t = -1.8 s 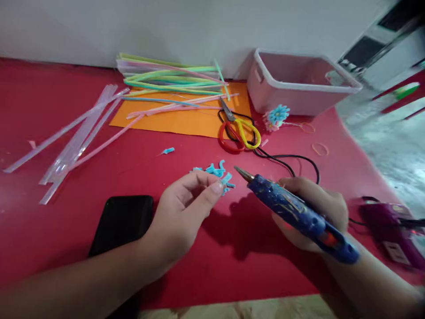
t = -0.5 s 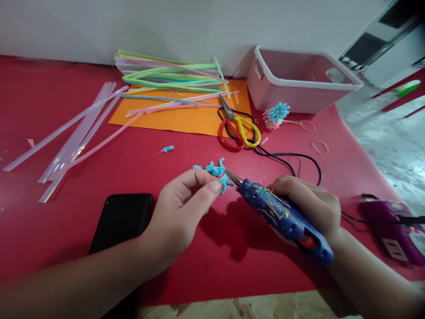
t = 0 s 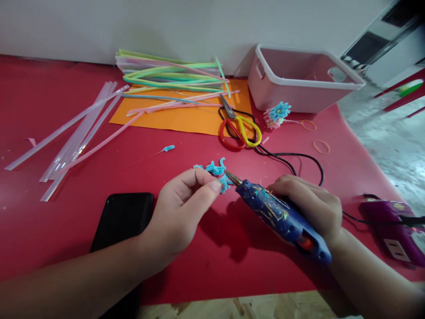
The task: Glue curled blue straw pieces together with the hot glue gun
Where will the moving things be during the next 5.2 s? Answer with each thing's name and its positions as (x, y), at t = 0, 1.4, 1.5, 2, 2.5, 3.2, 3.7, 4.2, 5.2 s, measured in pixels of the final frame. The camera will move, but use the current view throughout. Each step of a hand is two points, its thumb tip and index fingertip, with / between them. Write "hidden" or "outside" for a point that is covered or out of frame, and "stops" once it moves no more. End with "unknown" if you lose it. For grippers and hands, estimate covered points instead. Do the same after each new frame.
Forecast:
blue hot glue gun: (278, 215) (275, 219) (275, 219) (280, 218) (290, 214) (288, 217) (289, 220) (287, 218) (278, 214)
left hand: (216, 182)/(213, 198) (218, 183)/(212, 200) (218, 183)/(212, 200) (221, 181)/(215, 198) (216, 175)/(215, 182) (216, 178)/(216, 183) (216, 177)/(216, 184) (219, 177)/(216, 186) (221, 181)/(218, 193)

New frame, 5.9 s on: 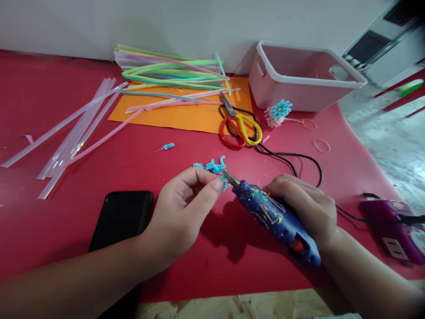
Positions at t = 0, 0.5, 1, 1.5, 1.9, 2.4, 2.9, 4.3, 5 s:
blue hot glue gun: (271, 216) (281, 216) (274, 217) (273, 219) (273, 220) (275, 215) (350, 191) (294, 173) (299, 166)
curled blue straw piece: (224, 178) (226, 176) (225, 178) (225, 178) (224, 177) (224, 176) (236, 184) (258, 224) (254, 207)
left hand: (219, 179)/(216, 195) (221, 178)/(221, 191) (219, 180)/(216, 197) (219, 180)/(216, 197) (218, 179)/(216, 195) (220, 177)/(219, 192) (227, 185)/(228, 192) (250, 217)/(248, 227) (251, 213)/(246, 219)
right hand: (267, 201)/(263, 204) (274, 197)/(268, 203) (269, 201)/(265, 204) (268, 205)/(264, 205) (269, 202)/(264, 205) (269, 201)/(266, 203) (280, 185)/(277, 187) (267, 224)/(266, 195) (263, 201)/(266, 185)

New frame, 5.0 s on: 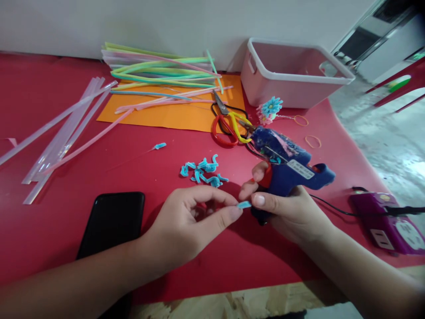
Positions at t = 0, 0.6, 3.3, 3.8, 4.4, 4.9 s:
blue hot glue gun: (286, 162) (306, 169) hidden (291, 169) (278, 164) (279, 165)
left hand: (240, 210)/(237, 217) (247, 212)/(241, 224) (256, 209)/(239, 217) (232, 212)/(231, 217) (237, 220)/(233, 218) (249, 219)/(230, 221)
right hand: (251, 199)/(256, 182) (249, 208)/(262, 189) unknown

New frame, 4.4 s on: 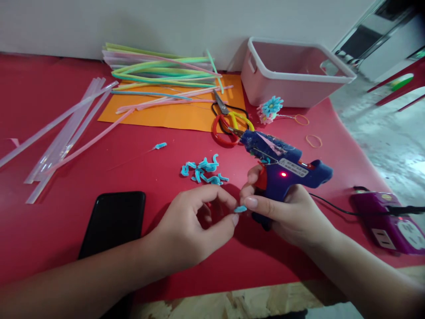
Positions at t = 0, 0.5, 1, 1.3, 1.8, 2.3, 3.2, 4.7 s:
blue hot glue gun: (279, 163) (279, 165) (280, 160) (285, 158) (280, 199) (301, 171) (255, 173) (255, 173)
curled blue straw piece: (240, 209) (243, 209) (247, 209) (245, 205) (214, 169) (235, 193) (242, 211) (246, 221)
left hand: (237, 219)/(234, 218) (249, 218)/(231, 220) (244, 214)/(243, 218) (242, 211)/(243, 214) (225, 176)/(212, 180) (234, 197)/(227, 200) (225, 210)/(237, 214) (238, 212)/(235, 225)
right hand: (244, 198)/(250, 181) (245, 206)/(250, 187) (249, 196)/(253, 179) (247, 189)/(252, 178) (251, 197)/(260, 198) (247, 193)/(253, 192) (261, 200)/(256, 192) (245, 220)/(246, 224)

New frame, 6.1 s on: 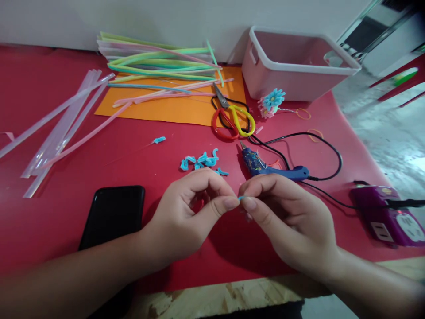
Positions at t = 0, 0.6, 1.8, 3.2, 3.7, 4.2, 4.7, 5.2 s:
curled blue straw piece: (241, 199) (245, 196) (248, 214) (237, 204) (239, 201) (238, 203) (233, 205) (242, 209)
left hand: (236, 198)/(230, 207) (239, 205)/(238, 211) (237, 211)/(242, 221) (234, 214)/(237, 209) (237, 207)/(234, 220) (236, 216)/(227, 224) (232, 217)/(226, 225) (229, 211)/(231, 222)
right hand: (243, 201)/(247, 205) (252, 200)/(254, 204) (253, 214)/(256, 221) (244, 201)/(244, 212) (242, 202)/(243, 206) (240, 205)/(238, 211) (244, 210)/(239, 214) (242, 213)/(241, 212)

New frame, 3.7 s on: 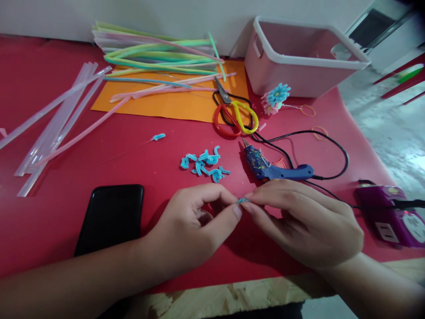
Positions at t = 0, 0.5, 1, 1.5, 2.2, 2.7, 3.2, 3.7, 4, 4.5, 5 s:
curled blue straw piece: (242, 201) (241, 203) (236, 206) (246, 210) (249, 226) (252, 229) (251, 226) (250, 213) (250, 209) (252, 213) (247, 210)
left hand: (240, 208)/(237, 221) (239, 217)/(230, 225) (234, 218)/(228, 226) (232, 212)/(234, 223) (237, 225)/(238, 240) (236, 227)/(234, 244) (239, 225)/(237, 244) (239, 215)/(251, 224) (241, 209)/(244, 217) (246, 211)/(240, 217) (243, 205)/(235, 211)
right hand: (245, 202)/(247, 207) (243, 206)/(241, 212) (248, 210)/(242, 215) (246, 214)/(245, 213) (248, 240)/(250, 230) (249, 250)/(252, 234) (244, 256)/(249, 229) (246, 220)/(250, 215) (246, 222)/(250, 210) (251, 217)/(250, 213) (247, 211)/(250, 214)

